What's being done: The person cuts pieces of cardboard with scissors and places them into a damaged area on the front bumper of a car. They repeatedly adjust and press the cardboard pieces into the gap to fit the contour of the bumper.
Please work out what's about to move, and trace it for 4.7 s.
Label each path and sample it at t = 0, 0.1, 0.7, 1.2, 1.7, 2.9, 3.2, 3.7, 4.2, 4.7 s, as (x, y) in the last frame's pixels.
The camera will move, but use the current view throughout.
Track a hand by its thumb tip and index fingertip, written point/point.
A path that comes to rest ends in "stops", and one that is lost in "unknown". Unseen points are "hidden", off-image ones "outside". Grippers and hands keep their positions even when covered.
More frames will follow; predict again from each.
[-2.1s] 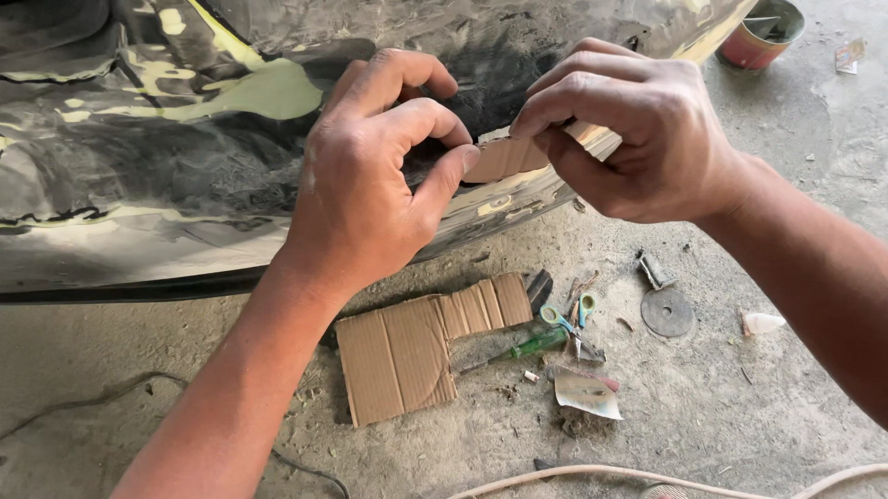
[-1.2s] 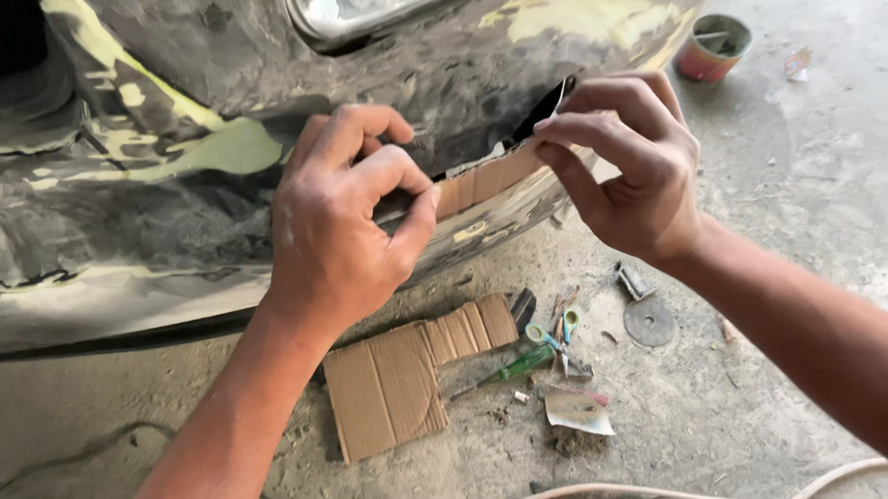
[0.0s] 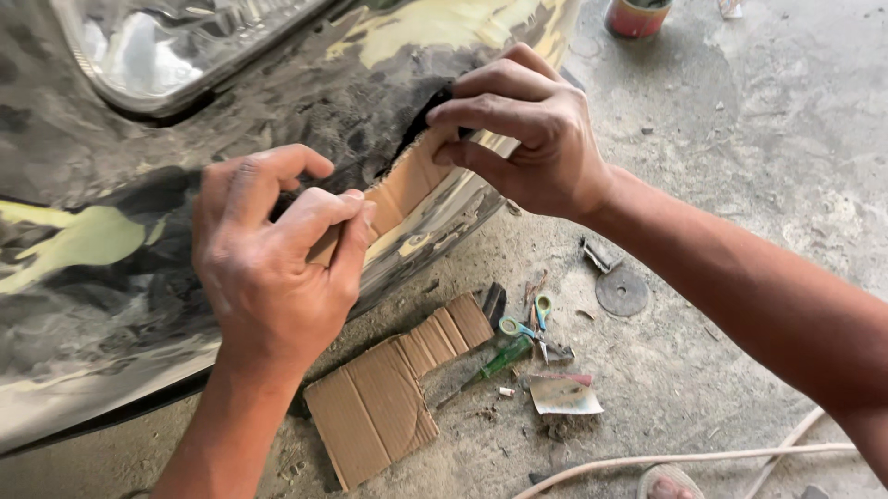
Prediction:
narrow brown cardboard strip: (395, 191) (395, 190) (389, 194) (371, 221) (376, 230) (377, 222) (379, 216) (392, 213) (405, 197) (410, 190)
left hand: (361, 198)/(359, 217) (360, 196)/(361, 214) (352, 206)/(346, 219) (339, 213)/(341, 223) (348, 221)/(350, 231) (183, 242)/(195, 225) (472, 394)/(471, 360) (399, 303)/(370, 238) (389, 298)/(368, 230) (421, 281)/(373, 210)
right hand: (433, 159)/(433, 126) (432, 155)/(431, 127) (423, 158)/(421, 129) (379, 203)/(369, 194) (382, 208)/(384, 207) (438, 236)/(394, 218) (445, 253)/(398, 208) (442, 257)/(396, 222) (469, 216)/(443, 153) (480, 170)/(462, 123)

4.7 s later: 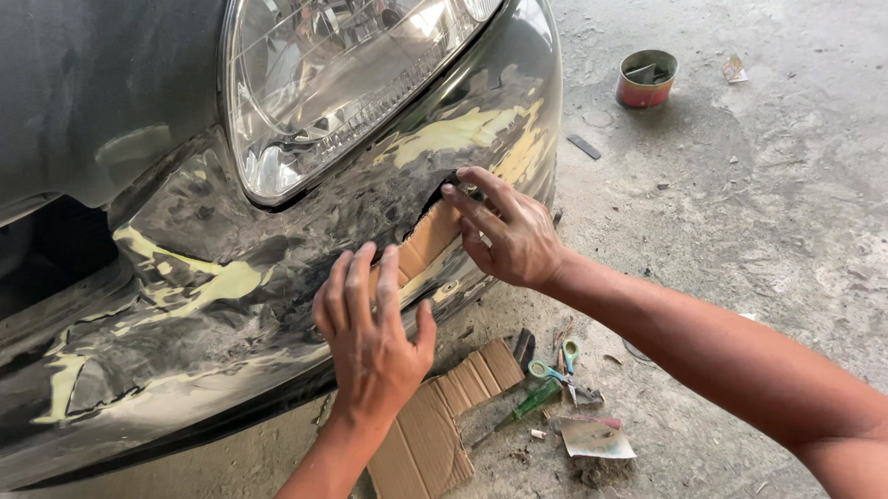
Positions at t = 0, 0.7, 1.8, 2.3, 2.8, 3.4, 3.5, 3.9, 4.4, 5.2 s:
narrow brown cardboard strip: (422, 243) (420, 237) (404, 255) (429, 230) (429, 227) (413, 234) stops
left hand: (428, 305)/(393, 255) (421, 282)/(406, 229) (379, 300)/(332, 247) (428, 260)/(405, 205) (425, 242)/(401, 199) (382, 186)/(266, 198) (384, 178)/(268, 196) (395, 200)/(261, 222) (393, 188)/(257, 236) (394, 282)/(289, 314)
right hand: (470, 226)/(452, 197) (422, 220)/(417, 202) (427, 217)/(414, 208) (431, 207)/(414, 203) (420, 182)/(466, 72) (405, 193)/(457, 60) (409, 194)/(455, 65) (405, 181)/(454, 62) (405, 201)/(453, 71) (423, 195)/(463, 60)

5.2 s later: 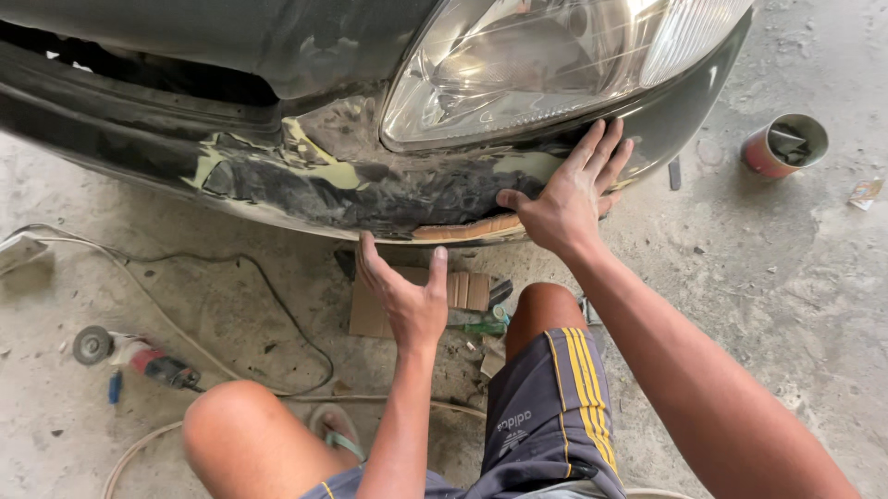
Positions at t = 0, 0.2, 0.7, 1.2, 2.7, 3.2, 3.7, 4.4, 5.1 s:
left hand: (445, 265)/(372, 243) (458, 309)/(398, 282) (489, 407)/(463, 369) (450, 390)/(433, 361) (420, 309)/(410, 307) (354, 238)/(382, 218) (353, 238)/(377, 219) (358, 239)/(371, 222) (368, 235)/(376, 237)
right hand: (501, 213)/(603, 133) (504, 212)/(611, 131) (497, 200)/(606, 130) (494, 206)/(604, 134) (503, 197)/(639, 159) (526, 210)/(618, 204) (518, 199)/(530, 190) (535, 204)/(610, 193) (371, 265)/(401, 197)

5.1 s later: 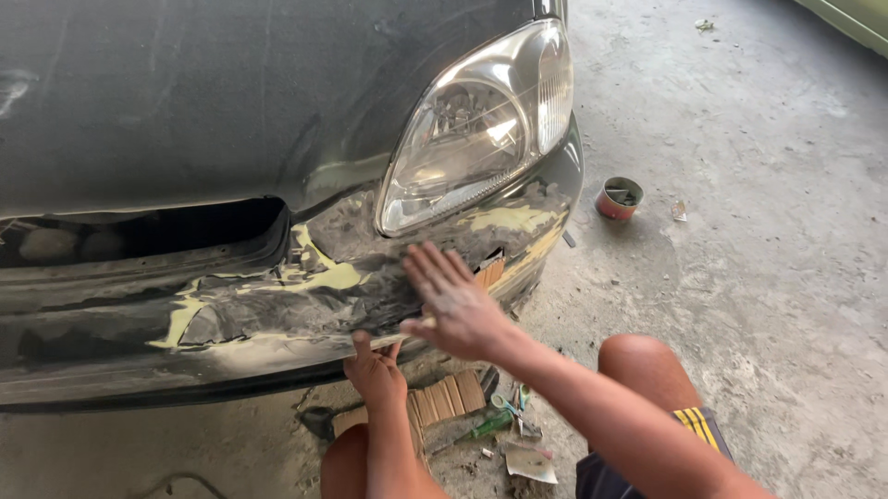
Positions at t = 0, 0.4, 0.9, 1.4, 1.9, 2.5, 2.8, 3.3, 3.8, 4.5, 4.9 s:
left hand: (361, 347)/(359, 358) (364, 344)/(362, 357) (360, 347)/(367, 358) (359, 348)/(354, 353) (358, 351)/(356, 342) (358, 349)/(360, 345) (362, 352)/(363, 356) (361, 346)/(359, 366) (359, 340)/(376, 363) (356, 343)/(362, 355) (359, 348)/(366, 353)
right hand: (399, 341)/(409, 270) (471, 276)/(508, 227) (446, 286)/(476, 231) (549, 185)/(577, 161) (490, 270)/(507, 214) (443, 313)/(460, 253) (439, 317)/(455, 259) (467, 303)/(461, 257) (485, 279)/(494, 219) stops

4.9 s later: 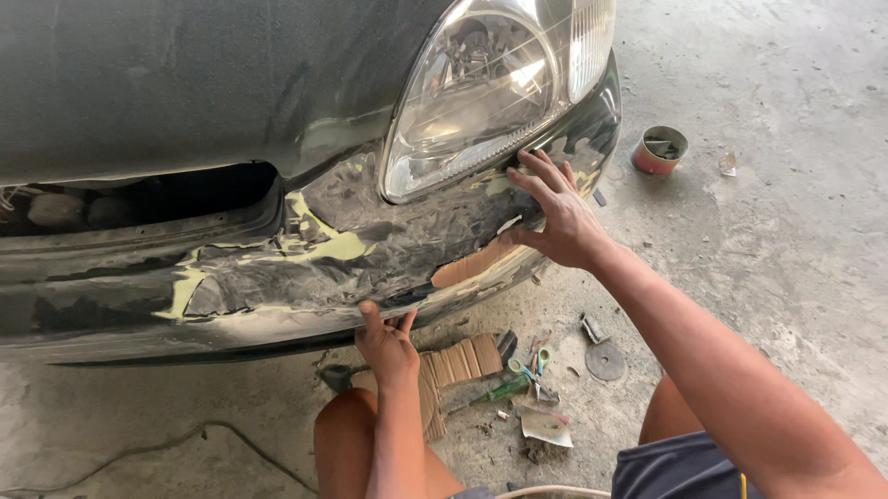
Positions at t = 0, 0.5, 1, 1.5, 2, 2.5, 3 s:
right hand: (500, 249)/(506, 180) (519, 259)/(487, 225) (527, 258)/(493, 225) (534, 243)/(508, 211) (494, 226)/(564, 158) (490, 228)/(561, 157) (499, 223)/(570, 154)

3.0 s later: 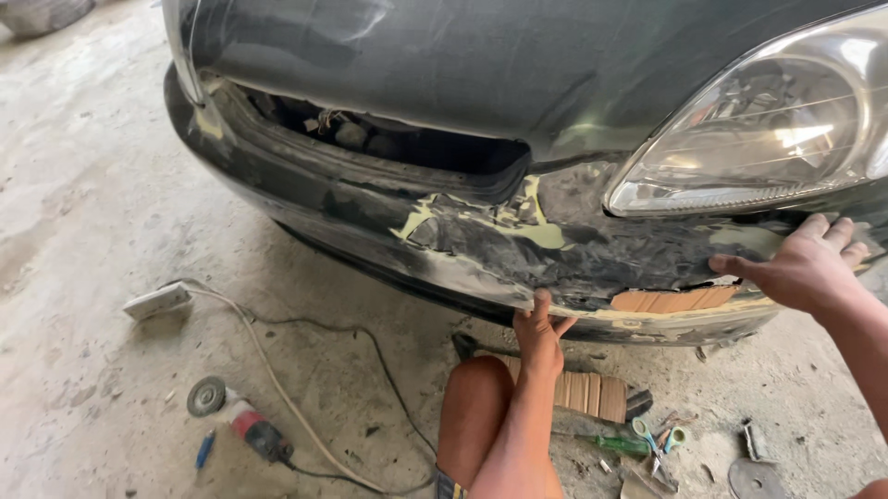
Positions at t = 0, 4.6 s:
left hand: (543, 306)/(523, 308) (315, 289)/(316, 273)
right hand: (712, 263)/(835, 222) (732, 294)/(759, 268)

